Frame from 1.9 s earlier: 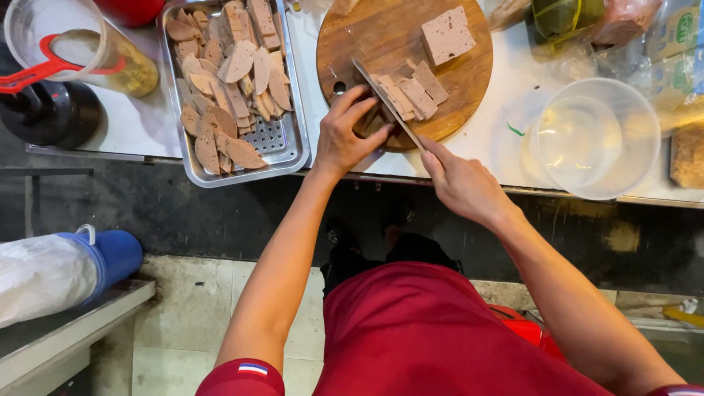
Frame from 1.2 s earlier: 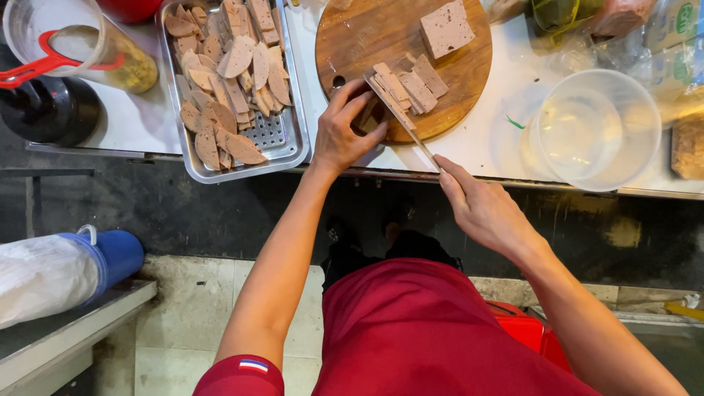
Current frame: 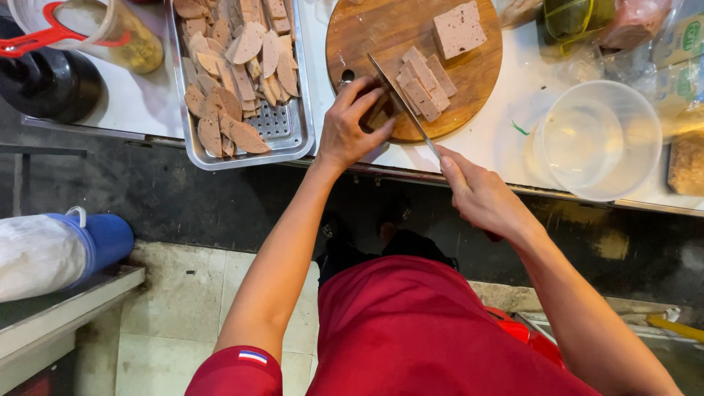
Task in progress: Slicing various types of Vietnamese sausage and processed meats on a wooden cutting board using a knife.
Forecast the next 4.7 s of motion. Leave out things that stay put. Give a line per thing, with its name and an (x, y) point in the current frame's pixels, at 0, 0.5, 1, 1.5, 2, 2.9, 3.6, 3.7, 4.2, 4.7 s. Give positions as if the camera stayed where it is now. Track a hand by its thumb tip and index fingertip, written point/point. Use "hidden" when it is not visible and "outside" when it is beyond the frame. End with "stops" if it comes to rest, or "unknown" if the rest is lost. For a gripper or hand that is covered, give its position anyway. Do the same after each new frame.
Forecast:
kitchen knife with wooden handle: (416, 121) (416, 126) (406, 113) (426, 103) (421, 118) (452, 151) (327, 143) (335, 127) (270, 127) (191, 149)
peppered sausage piece cut into rectangular slices: (418, 87) (422, 88) (418, 89) (416, 87) (412, 75) (432, 90) (268, 95) (246, 107) hidden hidden
left hand: (391, 123)/(381, 91) (395, 124)/(383, 92) (391, 123)/(379, 92) (407, 118)/(386, 63) (391, 84)/(399, 81) (444, 83)/(437, 52) (268, 99)/(251, 77) (271, 105)/(250, 81) (214, 145)/(193, 129) (191, 213)/(180, 201)
right hand: (445, 161)/(434, 147) (443, 168)/(433, 151) (429, 153)/(421, 135) (446, 147)/(442, 124) (439, 160)/(443, 130) (473, 172)/(451, 174) (356, 152)/(355, 169) (367, 139)/(362, 158) (306, 127)/(315, 148) (220, 139)/(230, 154)

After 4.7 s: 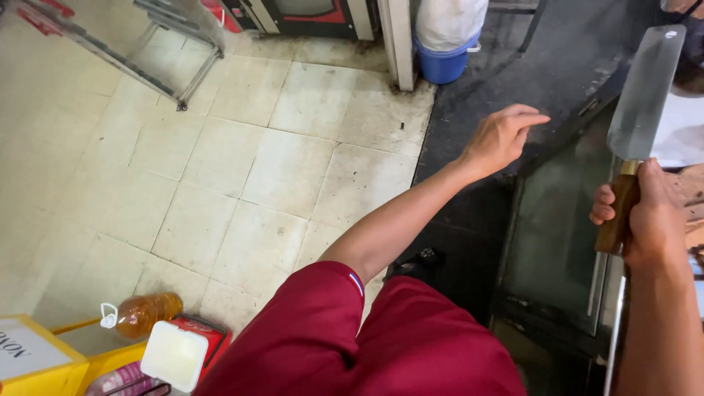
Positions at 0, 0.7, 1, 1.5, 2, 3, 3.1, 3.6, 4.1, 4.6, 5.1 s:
kitchen knife with wooden handle: (635, 132) outside outside outside outside outside outside outside outside outside outside
left hand: (530, 125)/(547, 116) outside outside outside outside outside outside outside outside outside outside
right hand: (650, 159)/(624, 167) outside outside outside outside outside outside outside outside outside outside

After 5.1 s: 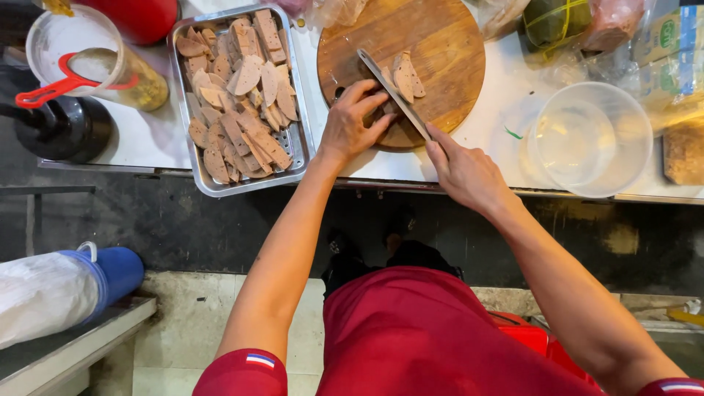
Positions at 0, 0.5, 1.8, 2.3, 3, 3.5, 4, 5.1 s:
kitchen knife with wooden handle: (407, 110) (407, 116) (406, 120) (414, 136) (414, 135) (399, 106) (415, 130) (427, 114)
peppered pink sausage block: (400, 88) (401, 87) (401, 88) (401, 88) (400, 88) (403, 84) (401, 87) (416, 80)
right hand: (430, 148)/(430, 129) (435, 157)/(434, 137) (433, 159)/(429, 137) (446, 180)/(443, 158) (447, 179)/(442, 158) (425, 144)/(421, 129) (446, 168)/(437, 154) (453, 156)/(444, 139)

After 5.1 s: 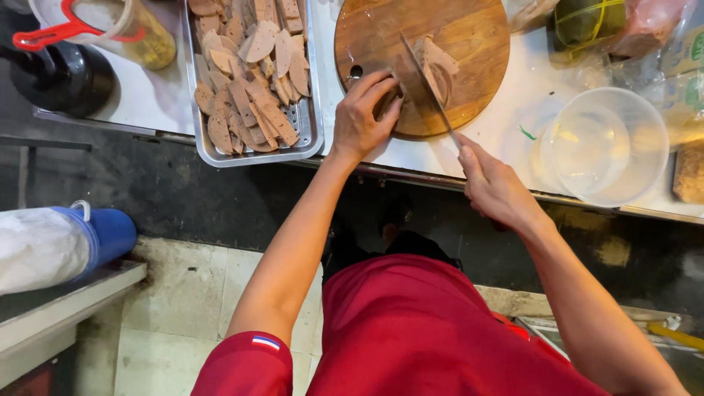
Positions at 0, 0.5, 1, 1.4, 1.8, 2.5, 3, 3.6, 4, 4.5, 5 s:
kitchen knife with wooden handle: (439, 108) (455, 111) (475, 122) (459, 139) (427, 143) (373, 145) (452, 86) (470, 49) (478, 60) stops
peppered pink sausage block: (431, 73) (429, 60) (429, 73) (445, 80) (408, 82) (287, 97) (291, 104) (296, 113) stops
banana leaf wrapper tied with yellow string: (588, 20) (588, 20) (588, 20) (588, 20) (588, 20) (588, 20) (588, 20) (588, 20) (588, 20) (588, 20) (569, 9)
left hand: (399, 103)/(394, 80) (418, 75)/(431, 65) (411, 40)/(414, 16) (457, 69)/(436, 36) (415, 67)/(411, 46) (305, 95)/(292, 72) (344, 98)/(329, 55) (417, 54)/(406, 15) (415, 61)/(407, 20) (419, 64)/(405, 22) (413, 63)/(394, 20)
right hand: (462, 152)/(453, 136) (461, 152)/(470, 123) (468, 173)/(467, 151) (468, 161)/(448, 152) (443, 161)/(420, 155) (408, 157)/(393, 169) (456, 120)/(450, 103) (462, 111)/(468, 72) (527, 44)/(547, 10) outside (524, 46)/outside

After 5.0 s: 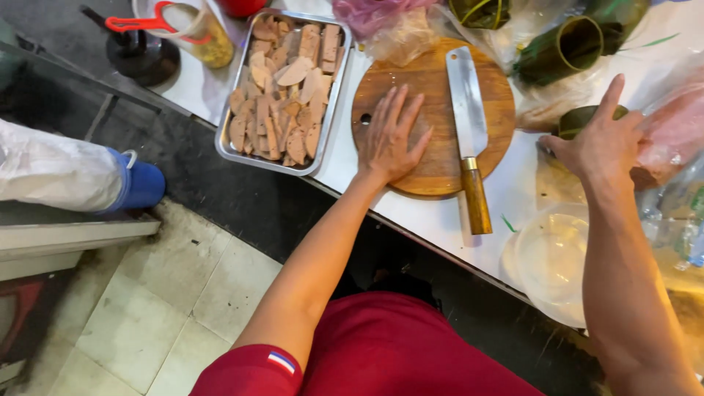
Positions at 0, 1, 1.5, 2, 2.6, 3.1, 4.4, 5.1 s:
banana leaf wrapper tied with yellow string: (583, 124) (412, 129) (424, 126) (423, 120) (442, 102) (563, 105) (546, 155) (546, 155)
pale pork sausage roll: hidden hidden hidden hidden (419, 133) (435, 131) (442, 128) (440, 127)
clear plastic film: hidden hidden hidden hidden hidden (440, 125) (454, 126) (449, 73)
left hand: (428, 131)/(418, 92) (409, 122)/(413, 96) (408, 126)/(420, 108) (422, 132)/(416, 100) (436, 150)/(403, 89) (442, 155)/(425, 107) (433, 152)/(443, 117) (448, 153)/(441, 122)
right hand: (543, 144)/(631, 77) (421, 151)/(425, 65) (411, 137)/(456, 109) (409, 127)/(453, 94) (438, 90)/(460, 81) (560, 91)/(592, 90) (471, 115)/(476, 131) (498, 25)/(484, 50)

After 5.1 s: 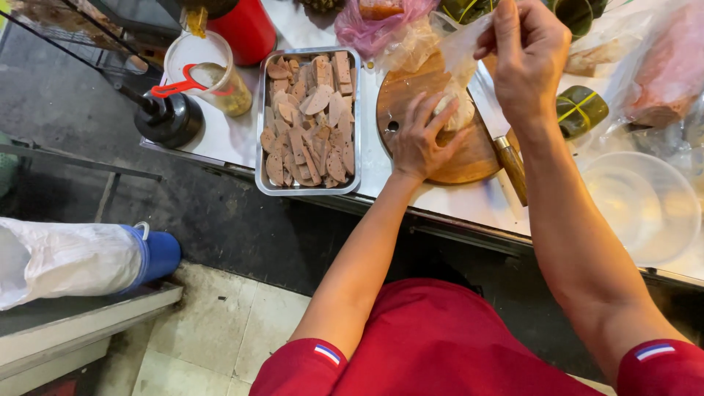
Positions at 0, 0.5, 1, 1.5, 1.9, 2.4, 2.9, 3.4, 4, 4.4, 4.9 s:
kitchen knife with wooden handle: (495, 121) (495, 121) (495, 121) (495, 121) (533, 104) (536, 91) (529, 82) (507, 86) (478, 103) (455, 62) (486, 49)
pale pork sausage roll: (454, 110) (454, 106) (454, 112) (439, 113) (440, 117) (442, 113) (446, 112) (446, 112) (445, 117) (444, 111) (439, 110)
left hand: (466, 133)/(454, 104) (455, 119)/(422, 89) (471, 132)/(436, 94) (441, 128)/(431, 88) (442, 138)/(435, 92) (441, 140)/(444, 85) (443, 134)/(438, 92) (440, 135)/(439, 93) (440, 138)/(439, 96) (438, 133)/(438, 92) (440, 130)/(434, 91)
right hand: outside/(493, 25) (512, 30)/(491, 42) outside (535, 132)/(548, 109) (490, 169)/(500, 132) (473, 164)/(474, 146) (473, 163)/(475, 147) (467, 162)/(471, 147) (470, 196)/(474, 182) (463, 174)/(467, 162) (482, 148)/(467, 146)

